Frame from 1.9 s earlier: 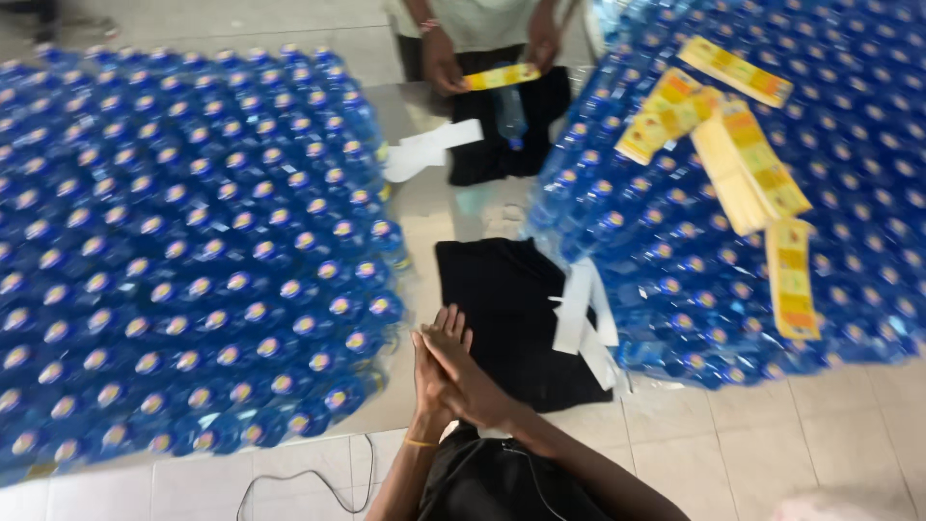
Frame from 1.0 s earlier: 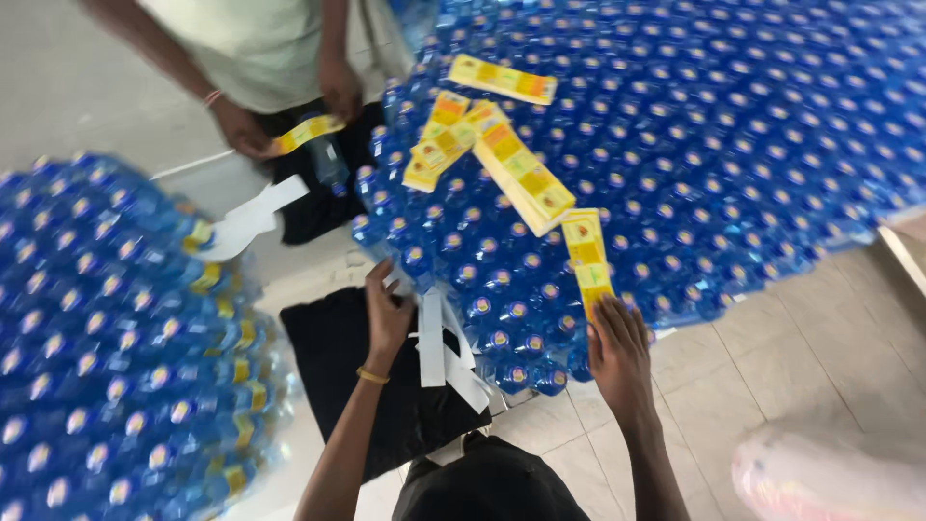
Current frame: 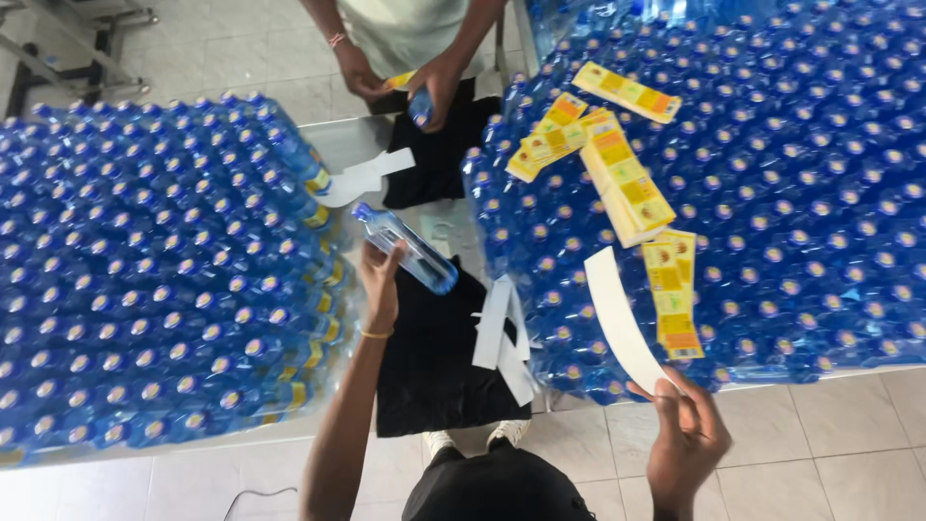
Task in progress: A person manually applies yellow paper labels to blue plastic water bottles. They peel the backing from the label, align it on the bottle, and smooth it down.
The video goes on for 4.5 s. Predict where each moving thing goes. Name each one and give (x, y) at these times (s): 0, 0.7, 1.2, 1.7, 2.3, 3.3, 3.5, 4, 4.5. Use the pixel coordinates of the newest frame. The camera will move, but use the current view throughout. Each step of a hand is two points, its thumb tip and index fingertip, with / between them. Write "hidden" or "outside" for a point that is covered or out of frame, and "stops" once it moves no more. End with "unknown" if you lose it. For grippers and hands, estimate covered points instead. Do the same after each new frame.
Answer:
blue plastic water bottle: (409, 250) (444, 353) stops
yellow paper label: (619, 321) (471, 349) (433, 360) (394, 374) (397, 379) (415, 370) (421, 369) (427, 356) (432, 383)
left hand: (402, 253)/(394, 248) (456, 345)/(430, 325) (392, 347)/(407, 338) (395, 378)/(405, 372) (406, 375)/(419, 369) (430, 366)/(420, 330) (420, 366)/(406, 331) (421, 386)/(416, 356) (436, 390)/(443, 377)
right hand: (660, 395)/(665, 378) (511, 398)/(512, 379) (483, 398)/(488, 378) (401, 393)/(404, 367) (403, 390)/(410, 367) (449, 372)/(447, 365) (458, 370)/(454, 372) (465, 370)/(459, 363) (445, 392)/(437, 384)

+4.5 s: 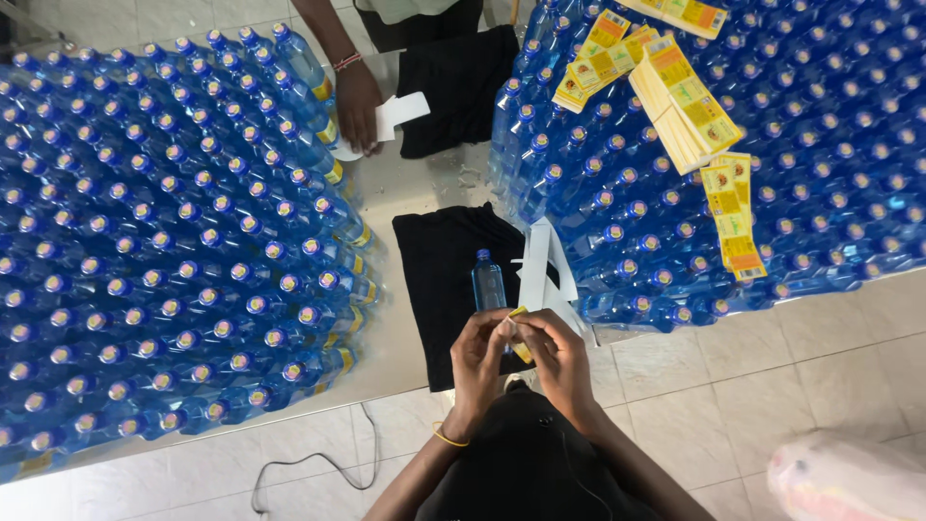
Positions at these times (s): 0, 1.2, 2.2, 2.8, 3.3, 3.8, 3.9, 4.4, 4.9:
yellow paper label: (519, 326) (715, 360) (513, 293) (478, 294) (491, 330) stops
white label backing strip: (506, 330) (528, 272) stops
left hand: (510, 334)/(513, 321) (548, 234)/(546, 227) (521, 327)/(505, 316) (462, 316)/(458, 306) (482, 341)/(478, 352) stops
right hand: (524, 335)/(513, 328) (738, 393)/(729, 380) (533, 310)/(524, 296) (514, 355)/(501, 357) (516, 338)/(520, 342) stops

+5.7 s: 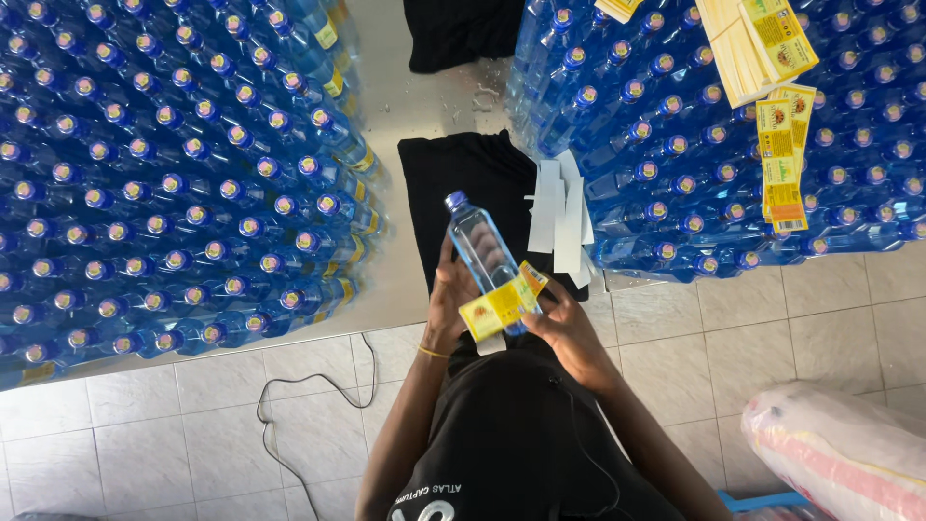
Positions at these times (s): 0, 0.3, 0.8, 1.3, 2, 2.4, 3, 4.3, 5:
blue plastic water bottle: (486, 260) (482, 271) (481, 258) (469, 256) (495, 256) (482, 265) (459, 252) hidden hidden
yellow paper label: (502, 302) (501, 324) (503, 306) (500, 296) (512, 294) (492, 313) (470, 305) hidden hidden
left hand: (440, 279)/(456, 231) (469, 267)/(476, 201) (473, 254)/(468, 193) (472, 241)/(456, 199) (463, 241)/(465, 213) (480, 310)/(473, 260) (467, 296)/(447, 250) (443, 272)/(472, 250) (616, 293)/(644, 277)
right hand: (527, 325)/(538, 284) (520, 327)/(537, 272) (494, 312)/(505, 277) (479, 315)/(505, 259) (517, 284)/(502, 260) (505, 280)/(478, 284) (471, 288)/(469, 265) (446, 273)/(451, 220) (714, 233)/(735, 191)

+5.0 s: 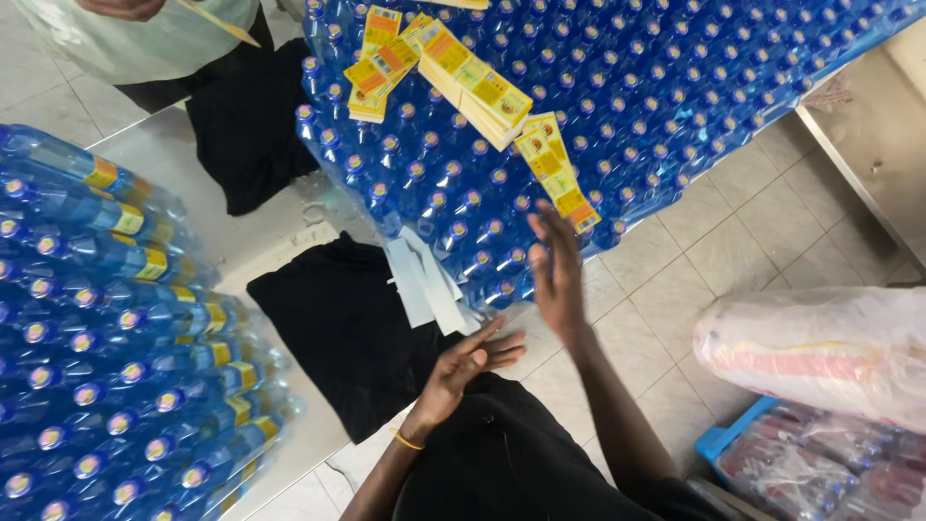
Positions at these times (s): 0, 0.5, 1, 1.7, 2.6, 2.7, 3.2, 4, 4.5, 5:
blue plastic water bottle: (485, 300) (487, 313) (414, 338) (401, 349) (375, 347) stops
yellow paper label: (557, 181) (545, 182) (539, 234) (414, 324) (364, 379) (363, 384) (371, 388) (328, 399) (346, 417) (379, 388)
left hand: (478, 355)/(500, 324) (510, 331)/(487, 302) (406, 348)/(369, 351) (368, 335)/(355, 322) (354, 393)/(358, 384) (351, 395)/(352, 385) (360, 391)/(364, 381) (305, 412)/(304, 397) (351, 418)/(323, 384) (382, 421)/(366, 387)
right hand: (534, 264)/(531, 224) (579, 247)/(575, 232) (613, 261)/(614, 253) (469, 327)/(463, 317) (361, 405)/(352, 369) (359, 410)/(351, 373) (366, 410)/(360, 380) (394, 385)/(381, 385) (371, 405)/(369, 412) (379, 396)/(373, 396)

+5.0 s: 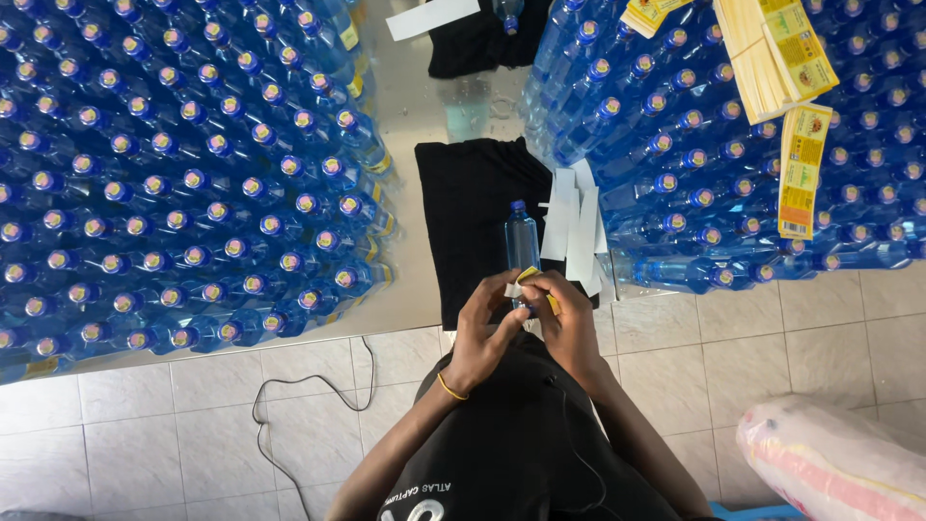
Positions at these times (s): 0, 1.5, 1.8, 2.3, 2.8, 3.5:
yellow paper label: (532, 287) (620, 251) (536, 243) (498, 257) (525, 289) (524, 291)
white label backing strip: (514, 294) (570, 217) stops
left hand: (525, 316)/(518, 281) (581, 303)/(578, 271) (536, 297)/(530, 270) (479, 281)/(482, 276) (510, 299)/(503, 299) (511, 300)/(501, 301)
right hand: (527, 295)/(519, 291) (626, 271)/(610, 281) (532, 274)/(526, 273) (542, 300)/(524, 296) (544, 293)/(551, 294) (541, 296)/(549, 298)

